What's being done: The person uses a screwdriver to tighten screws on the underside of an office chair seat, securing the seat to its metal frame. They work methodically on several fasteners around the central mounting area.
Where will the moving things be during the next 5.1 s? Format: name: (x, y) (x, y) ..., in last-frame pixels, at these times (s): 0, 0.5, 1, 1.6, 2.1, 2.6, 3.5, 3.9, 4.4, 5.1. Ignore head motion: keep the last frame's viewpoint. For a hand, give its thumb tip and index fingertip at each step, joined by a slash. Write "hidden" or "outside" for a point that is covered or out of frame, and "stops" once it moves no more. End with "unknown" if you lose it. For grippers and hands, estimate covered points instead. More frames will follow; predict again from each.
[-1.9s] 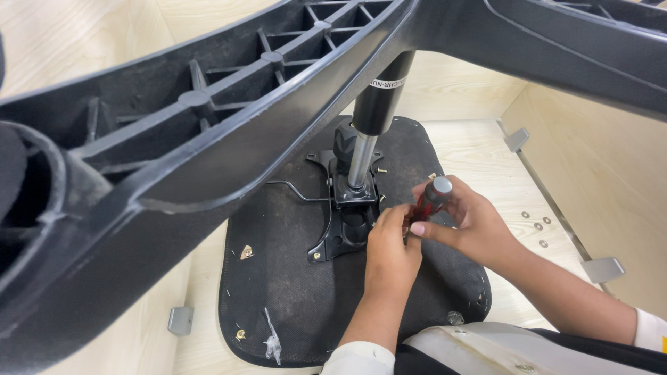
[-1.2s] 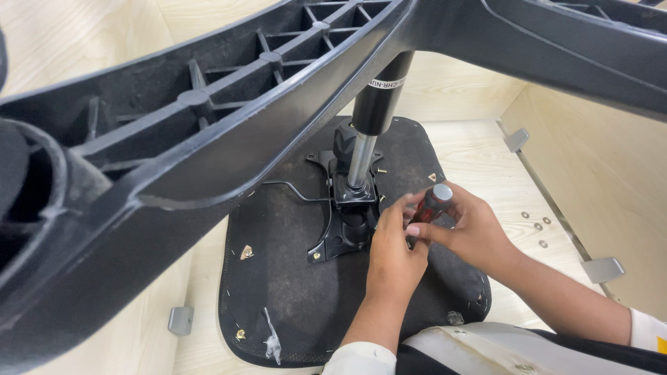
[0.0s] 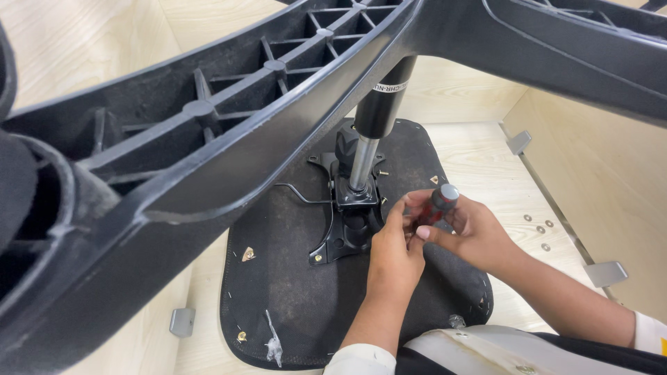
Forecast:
left hand: (421, 233)/(409, 200) (418, 233)/(403, 196) (409, 238)/(408, 206) (408, 236)/(407, 235) (403, 242)/(409, 241) (407, 239)/(404, 240) (405, 243)/(404, 238) (402, 239)/(403, 237) (405, 241)/(403, 238) (410, 238)/(403, 224)
right hand: (421, 232)/(414, 202) (423, 232)/(416, 199) (415, 242)/(409, 223) (410, 236)/(417, 221) (415, 238)/(408, 214) (407, 240)/(414, 230) (402, 243)/(414, 238) (406, 243)/(402, 230) (403, 241)/(413, 238) (405, 235)/(411, 229)

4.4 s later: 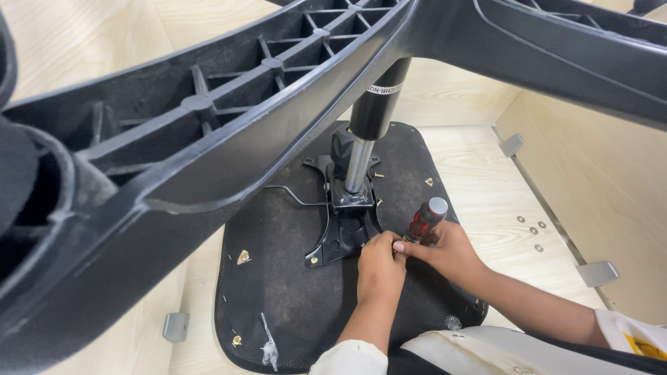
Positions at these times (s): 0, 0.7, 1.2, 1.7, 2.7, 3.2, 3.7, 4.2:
red and black screwdriver: (421, 223) (425, 214) (432, 216) (421, 226) (424, 219) (426, 215) (428, 212) (409, 231)
left hand: (401, 248)/(399, 245) (406, 245)/(399, 231) (400, 244)/(402, 243) (396, 247)/(400, 244) (398, 254)/(394, 248) (399, 252)/(394, 249) (399, 253)/(395, 248) (395, 253)/(392, 242)
right hand: (399, 247)/(409, 244) (401, 242)/(408, 236) (404, 244)/(404, 229) (397, 252)/(409, 245) (397, 245)/(400, 241) (395, 246)/(406, 243) (406, 242)/(402, 238) (393, 251)/(397, 243)

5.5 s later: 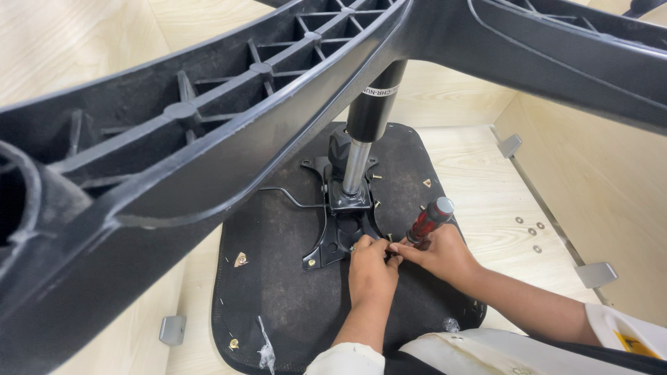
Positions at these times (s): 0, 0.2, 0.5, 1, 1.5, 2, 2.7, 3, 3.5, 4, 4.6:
red and black screwdriver: (424, 224) (421, 222) (422, 219) (414, 215) (411, 213) (407, 227) (421, 211) (419, 211) (425, 211) (419, 223) (425, 217)
left hand: (398, 259)/(391, 251) (398, 255)/(394, 251) (398, 253)/(395, 252) (403, 255)/(393, 251) (396, 250)/(393, 249) (393, 252)/(395, 254) (404, 247)/(400, 250) (401, 249)/(400, 249) (401, 248)/(402, 249) (405, 249)/(404, 247) (397, 252)/(405, 247)
right hand: (397, 250)/(407, 249) (393, 249)/(407, 249) (401, 246)/(394, 233) (398, 244)/(399, 235) (397, 245)/(396, 224) (396, 249)/(404, 232) (420, 226)/(416, 199) (412, 230)/(417, 205) (409, 226)/(420, 196) (423, 234)/(411, 210) (410, 216)/(433, 199)

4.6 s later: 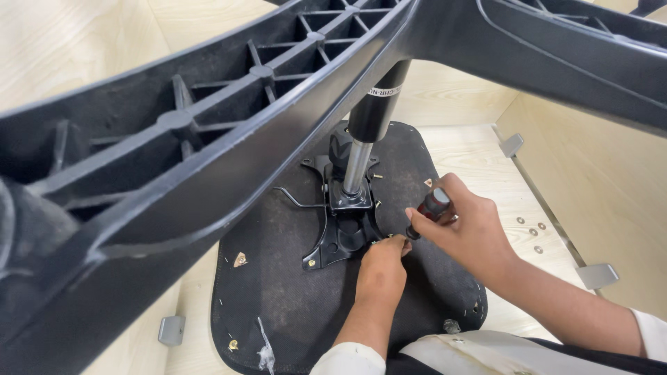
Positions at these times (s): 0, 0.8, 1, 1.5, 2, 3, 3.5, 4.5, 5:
red and black screwdriver: (424, 216) (433, 239) (436, 243) (429, 236) (423, 234) (426, 235) (427, 233) (439, 234) (428, 237)
left hand: (396, 251)/(404, 246) (388, 259)/(390, 257) (389, 259)/(392, 258) (392, 258)/(393, 258) (393, 256)/(395, 255) (393, 256)/(394, 254) (394, 254)/(393, 253) (383, 252)/(386, 245) (381, 254)/(385, 249)
right hand: (409, 215)/(432, 198) (428, 245)/(424, 238) (437, 240)/(446, 245) (437, 247)/(420, 236) (432, 242)/(434, 229) (427, 243)/(419, 235) (423, 238)/(421, 231) (439, 235)/(448, 233) (443, 249)/(424, 232)

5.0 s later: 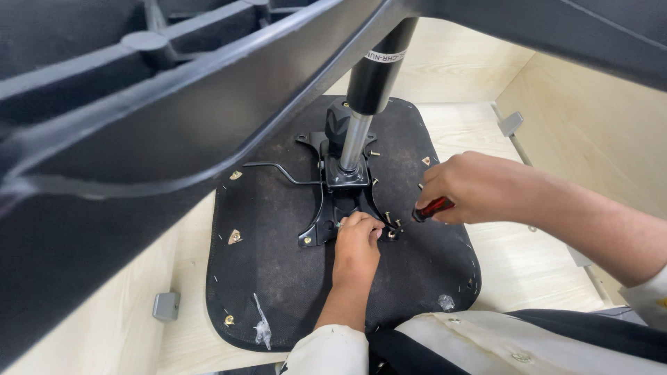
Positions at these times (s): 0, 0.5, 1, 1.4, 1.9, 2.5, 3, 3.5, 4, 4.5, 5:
red and black screwdriver: (425, 211) (427, 209) (433, 211) (418, 204) (414, 203) (418, 202) (413, 206) (419, 204) (414, 206) (412, 205) (421, 202)
right hand: (440, 223)/(422, 207) (434, 220)/(428, 203) (435, 221)/(441, 209) (430, 209)/(413, 205) (421, 214)/(415, 195) (430, 212)/(420, 198) (413, 217)/(407, 202) (414, 209)/(430, 199) (427, 215)/(410, 206) (411, 208)/(418, 200) (414, 189)/(435, 189)

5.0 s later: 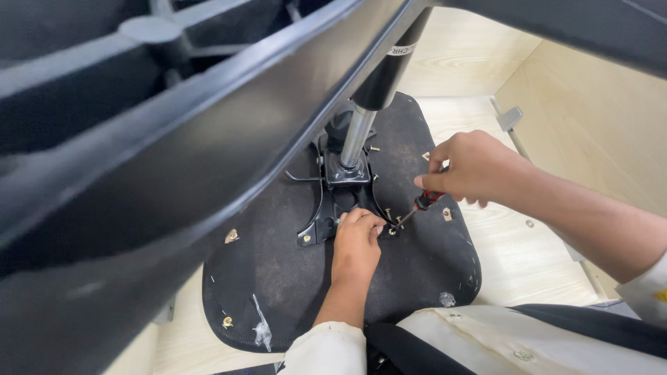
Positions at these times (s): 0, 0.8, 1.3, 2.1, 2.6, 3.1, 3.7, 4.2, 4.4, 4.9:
red and black screwdriver: (425, 200) (421, 208) (420, 203) (425, 199) (424, 210) (432, 201) (453, 178) (402, 211) (399, 209) (395, 202)
left hand: (377, 227)/(382, 223) (378, 226)/(383, 223) (380, 226)/(385, 223) (378, 227)/(384, 224) (378, 227)/(382, 224) (378, 227)/(382, 223) (380, 224)/(385, 218) (395, 235)/(393, 214) (394, 240)/(393, 213) (383, 247)/(381, 208)
right hand: (418, 186)/(438, 186) (421, 216)/(414, 208) (411, 205)/(413, 197) (437, 206)/(426, 192) (433, 221)/(426, 209) (426, 194)/(436, 193) (467, 171)/(464, 175) (405, 228)/(414, 208) (403, 232)/(412, 208) (399, 236)/(394, 219)

